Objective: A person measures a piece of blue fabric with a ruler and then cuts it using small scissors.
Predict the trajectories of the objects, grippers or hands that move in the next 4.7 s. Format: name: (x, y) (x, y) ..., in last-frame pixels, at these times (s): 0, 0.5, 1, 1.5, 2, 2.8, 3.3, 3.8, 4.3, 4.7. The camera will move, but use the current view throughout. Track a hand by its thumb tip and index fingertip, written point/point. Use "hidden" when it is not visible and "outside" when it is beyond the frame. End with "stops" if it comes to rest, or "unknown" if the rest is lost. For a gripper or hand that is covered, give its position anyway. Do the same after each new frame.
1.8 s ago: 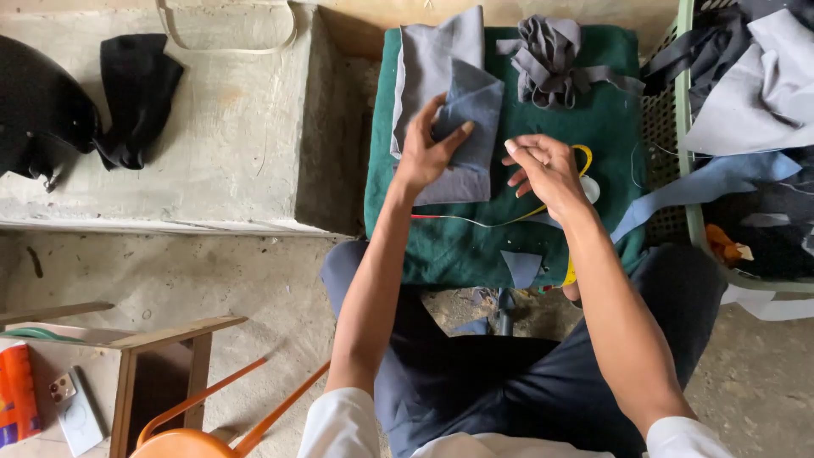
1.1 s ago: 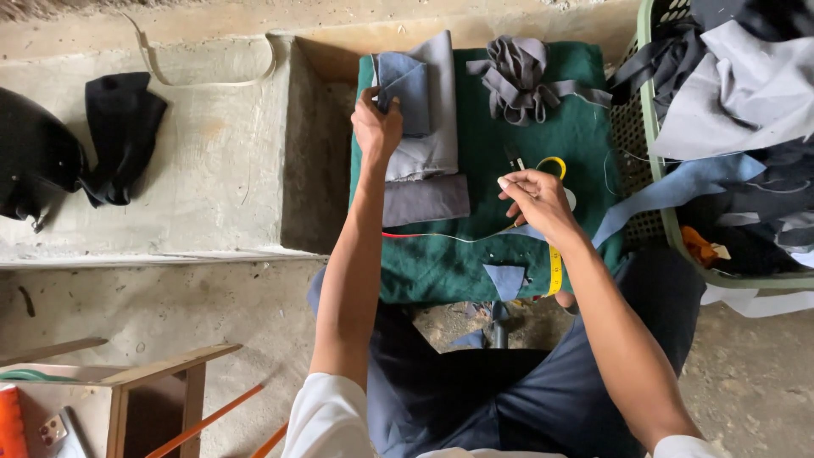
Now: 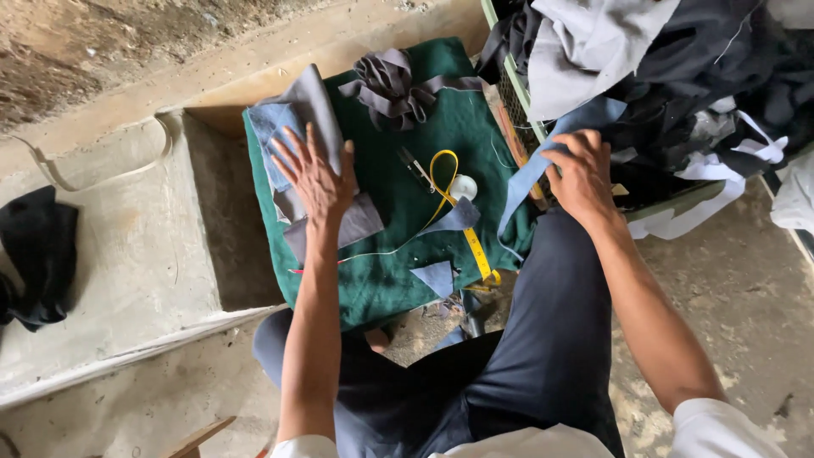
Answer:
long tapered blue fabric piece: (553, 146) (553, 152) (488, 181) (428, 241) (413, 228) (359, 211) (348, 212) stops
small blue scrap with thin tail: (457, 216) (457, 216) (457, 216) (457, 216) (457, 216) (457, 216) (452, 218) (434, 266) hidden hidden
left hand: (352, 146)/(309, 124) (516, 182)/(495, 134) (498, 251)/(457, 165) (401, 259)/(406, 274) (357, 247)/(370, 255) (306, 218)/(312, 233) (360, 231)/(352, 224) (371, 237)/(367, 233) (371, 239)/(368, 235) (382, 237)/(382, 231)
right hand: (553, 166)/(545, 158) (574, 126)/(576, 123) (497, 136)/(493, 142) (441, 188)/(435, 181) (473, 140)/(457, 154) (460, 146)/(474, 128) (459, 222)/(460, 216) (448, 274)/(443, 260) (471, 219)/(477, 213) (571, 119)/(574, 121)

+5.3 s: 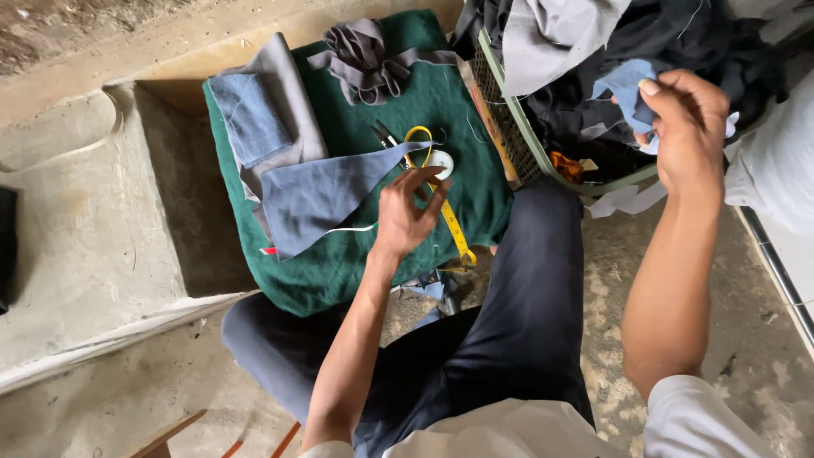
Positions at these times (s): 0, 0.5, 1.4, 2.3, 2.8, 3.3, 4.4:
tape measure with round white case: (439, 165) (439, 165) (439, 165) (437, 166) (404, 180) (394, 188) (405, 179)
curved blue fabric scrap: (627, 89) (513, 169) hidden hidden hidden hidden hidden
left hand: (447, 183)/(444, 172) (500, 153)/(505, 166) (434, 284)/(433, 278) (275, 218)/(262, 216) (283, 228)/(273, 228) (271, 227)/(268, 228) (281, 214)/(277, 217)
right hand: (643, 86)/(646, 103) (537, 182)/(538, 193) (505, 198)/(511, 186) (356, 231)/(351, 227) (367, 252)/(369, 264) (312, 212)/(305, 219) (350, 194)/(347, 195)

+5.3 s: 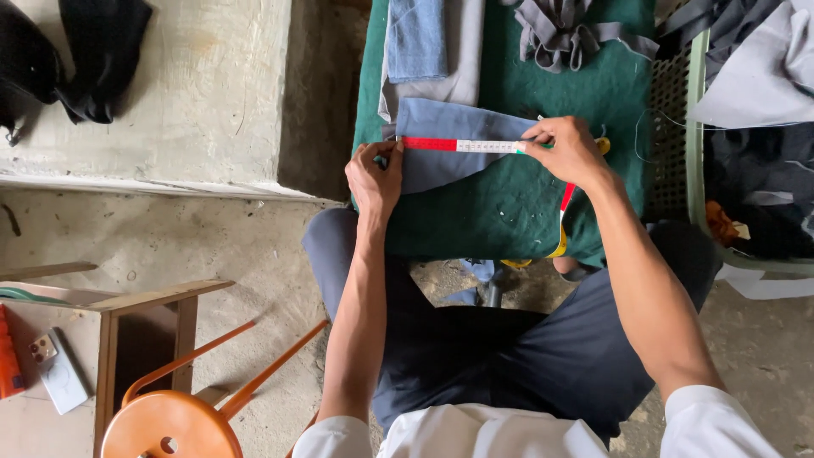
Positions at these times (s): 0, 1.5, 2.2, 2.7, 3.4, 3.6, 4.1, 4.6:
long tapered blue fabric piece: (448, 137) (474, 135) (505, 145) (509, 171) (513, 194) (514, 196) (525, 207) (533, 208)
tape measure with round white case: (519, 148) (535, 153) (591, 166) stops
left hand: (400, 144)/(395, 147) (504, 125)/(515, 97) (513, 122)/(514, 91) (503, 166)/(498, 138) (510, 197)/(500, 177) (511, 194)/(501, 168) (521, 208)/(506, 172) (531, 209)/(508, 177)
right hand: (523, 146)/(524, 137) (536, 152)/(536, 148) (557, 117)/(539, 103) (523, 160)/(528, 129) (522, 196)/(533, 159) (527, 191)/(537, 166) (541, 203)/(559, 174) (562, 198)/(583, 173)

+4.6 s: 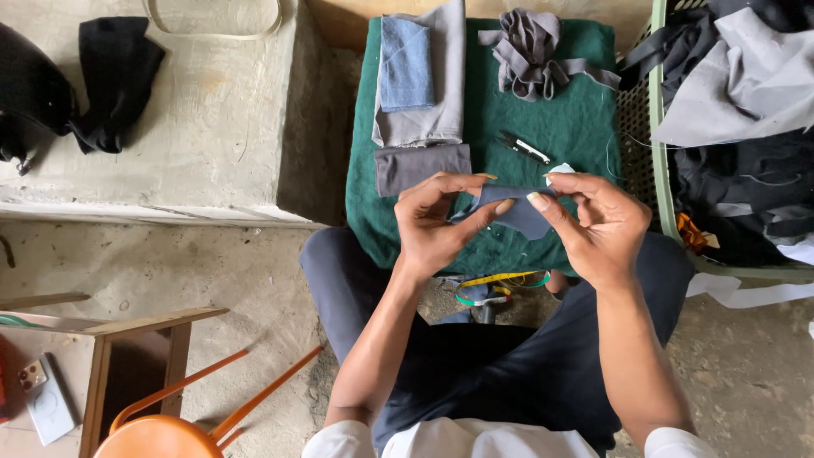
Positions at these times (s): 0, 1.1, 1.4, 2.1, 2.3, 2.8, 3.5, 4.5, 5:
long tapered blue fabric piece: (511, 210) (499, 224) (499, 202) (493, 219) (474, 235) (469, 216) (459, 197) (456, 192) (493, 257)
small black thread snips: (524, 148) (524, 148) (524, 148) (524, 148) (524, 148) (524, 148) (519, 140) (549, 206) (534, 237)
left hand: (507, 206)/(485, 178) (499, 211)/(502, 201) (501, 200)/(494, 176) (464, 217)/(467, 226) (471, 228)/(446, 217) (482, 225)/(441, 189) (482, 222)/(417, 172) (479, 222)/(425, 184) (489, 256)/(452, 223)
right hand: (536, 200)/(553, 177) (511, 221)/(517, 206) (530, 197)/(523, 201) (520, 222)/(508, 230) (503, 246)/(491, 254) (513, 237)/(500, 245) (514, 144)/(523, 132) (501, 201)/(505, 208) (511, 239)/(512, 256)

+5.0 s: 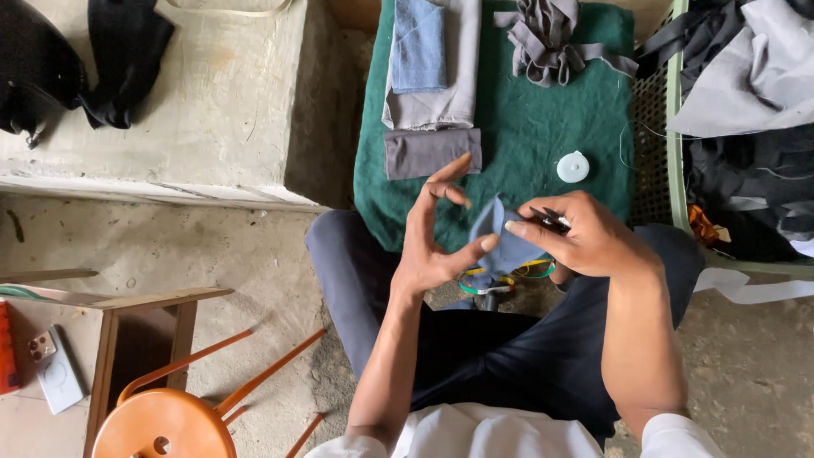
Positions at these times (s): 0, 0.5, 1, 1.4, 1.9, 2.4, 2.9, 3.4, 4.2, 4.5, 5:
long tapered blue fabric piece: (504, 242) (491, 260) (485, 235) (482, 235) (479, 234) (487, 210) (494, 218) (507, 219) (513, 248) (510, 244) (511, 241)
small black thread snips: (549, 220) (564, 216) (580, 213) (581, 214) (572, 217) (579, 218) (582, 228) (603, 240) (590, 267) (582, 260) (580, 255)
left hand: (500, 241)/(463, 206) (521, 253)/(491, 258) (512, 230)/(474, 241) (508, 232)/(473, 241) (509, 232)/(479, 238) (506, 223)/(474, 184) (511, 235)/(481, 226) (525, 236)/(517, 226) (528, 267)/(500, 262) (524, 262)/(482, 264) (521, 258)/(515, 252)
right hand: (522, 225)/(523, 242) (517, 223)/(511, 209) (523, 215)/(527, 209) (523, 216)/(527, 208) (518, 220)/(521, 220) (520, 205)/(524, 216) (526, 210)/(532, 219) (538, 232)/(538, 231) (611, 261)/(620, 308) (597, 259)/(614, 302) (596, 256)/(612, 293)

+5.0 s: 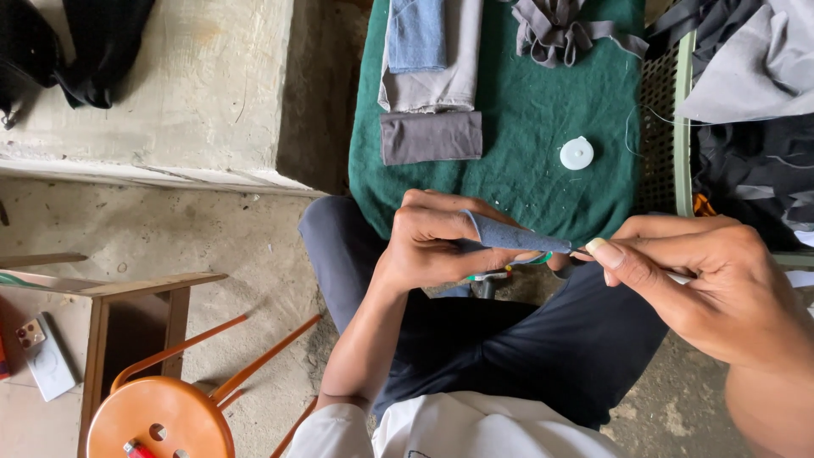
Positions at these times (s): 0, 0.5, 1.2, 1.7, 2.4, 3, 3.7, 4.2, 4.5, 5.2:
long tapered blue fabric piece: (513, 237) (513, 235) (512, 233) (511, 232) (510, 232) (506, 229) (507, 223) (513, 247) (537, 249) (538, 259)
small black thread snips: (586, 253) (584, 250) (581, 247) (579, 250) (580, 247) (578, 248) (593, 204) (576, 203) (560, 192) (532, 178)
left hand: (523, 255)/(517, 249) (527, 255)/(503, 256) (519, 247)/(488, 255) (520, 247)/(485, 255) (514, 245)/(499, 251) (518, 246)/(487, 248) (511, 235)/(530, 238) (515, 255)/(501, 251) (526, 272)/(511, 215) (539, 305)/(579, 269)
right hand: (601, 252)/(616, 290) (599, 251)/(610, 288) (597, 249)/(619, 287) (594, 252)/(622, 290) (596, 250)/(618, 293) (601, 249)/(619, 292) (535, 232)/(534, 181) (531, 237)/(543, 227) (537, 247)/(516, 189) (520, 244)/(460, 184)

